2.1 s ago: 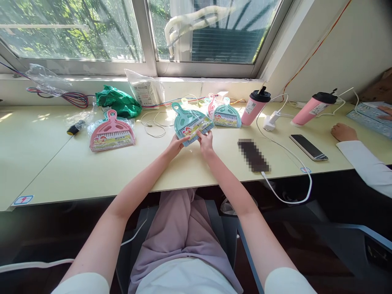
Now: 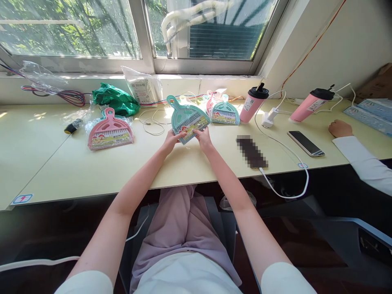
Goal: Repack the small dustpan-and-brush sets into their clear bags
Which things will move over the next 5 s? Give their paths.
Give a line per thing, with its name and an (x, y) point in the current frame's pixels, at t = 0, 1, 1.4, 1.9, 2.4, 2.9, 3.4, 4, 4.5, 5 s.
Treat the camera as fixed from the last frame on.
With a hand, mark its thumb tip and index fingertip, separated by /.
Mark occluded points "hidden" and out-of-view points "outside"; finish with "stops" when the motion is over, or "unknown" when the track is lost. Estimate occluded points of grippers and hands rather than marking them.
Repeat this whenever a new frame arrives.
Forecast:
teal dustpan-and-brush set in clear bag: (189, 120) (169, 121) (172, 125) (181, 125) (183, 127) (186, 122) (184, 121) (183, 124) (105, 136) (111, 132)
left hand: (187, 134)/(185, 130) (162, 130)/(163, 125) (164, 135)/(165, 130) (175, 138)/(176, 132) (176, 135)/(178, 132) (179, 136)/(169, 115) (174, 126)/(172, 124) (175, 130)/(172, 129) (96, 139)/(81, 138) (123, 129)/(116, 119)
right hand: (193, 129)/(200, 125) (196, 128)/(195, 122) (191, 128)/(193, 128) (199, 122)/(199, 125) (198, 127)/(196, 123) (203, 127)/(202, 124) unknown

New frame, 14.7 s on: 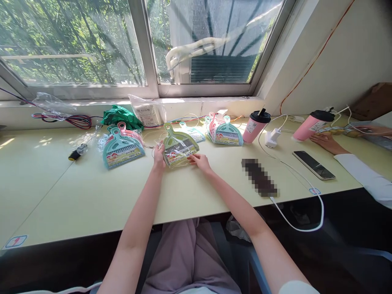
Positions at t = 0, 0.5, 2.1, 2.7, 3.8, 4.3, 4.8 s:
green dustpan: (179, 146) (178, 150) (190, 138) (188, 145) (196, 152) (177, 154) (178, 157)
green hand brush with grey bristles: (179, 148) (179, 151) (190, 142) (187, 148) (193, 156) (214, 163) (215, 162)
clear plastic bag: (178, 145) (150, 149) (137, 163) stops
left hand: (164, 143)/(163, 139) (156, 143)/(161, 141) (182, 134)/(184, 134) (183, 141)/(182, 142) (189, 144)/(188, 152) (167, 148)/(164, 155) (160, 144)/(160, 137)
right hand: (188, 154)/(189, 158) (186, 155)/(191, 154) (195, 147)/(195, 149) (201, 149)/(197, 142) (197, 147)/(197, 152) (220, 151)/(218, 157) (261, 165)/(273, 162)

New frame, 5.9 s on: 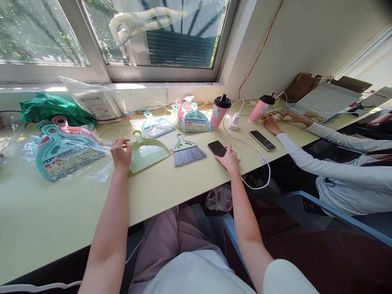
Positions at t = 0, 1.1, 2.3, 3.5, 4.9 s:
green dustpan: (147, 153) (147, 150) (159, 150) (159, 137) (160, 135)
green hand brush with grey bristles: (187, 151) (184, 149) (159, 153) (160, 138) (162, 136)
clear plastic bag: (95, 167) (95, 167) (95, 167) (95, 167) (110, 150)
left hand: (127, 144)/(130, 140) (137, 140)/(138, 139) (154, 144)/(154, 144) (151, 141)/(149, 136) (127, 159)/(128, 155)
right hand: (217, 157)/(224, 149) (185, 138)/(187, 137) (162, 140)/(163, 141) (163, 139)/(177, 130) (165, 143)/(166, 140)

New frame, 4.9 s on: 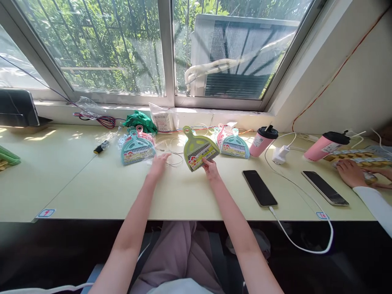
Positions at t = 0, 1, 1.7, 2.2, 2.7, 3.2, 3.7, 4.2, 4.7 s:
green dustpan: (200, 149) (190, 156) (200, 150) (201, 149) (207, 146) (207, 146) (203, 147) (204, 145) (200, 147)
green hand brush with grey bristles: (200, 151) (192, 157) (201, 152) (202, 150) (208, 148) (208, 148) (204, 149) (205, 147) (201, 149)
clear plastic bag: (160, 153) (169, 148) (188, 141) (199, 143) (208, 143) (208, 144) (204, 146) (206, 145) (202, 147)
left hand: (169, 163)/(171, 160) (165, 148)/(170, 148) (182, 146)/(168, 133) (191, 153)/(189, 144) (194, 154)/(196, 151) (194, 153)/(198, 155) (195, 160)/(198, 158) (196, 157)/(195, 156) (189, 138)/(200, 138)
right hand: (202, 157)/(203, 155) (195, 162)/(196, 160) (200, 157)/(203, 156) (202, 156)/(204, 156) (208, 153)/(209, 153) (208, 153)/(208, 150) (206, 154)/(206, 151) (207, 153)/(207, 151) (203, 155)/(203, 153)

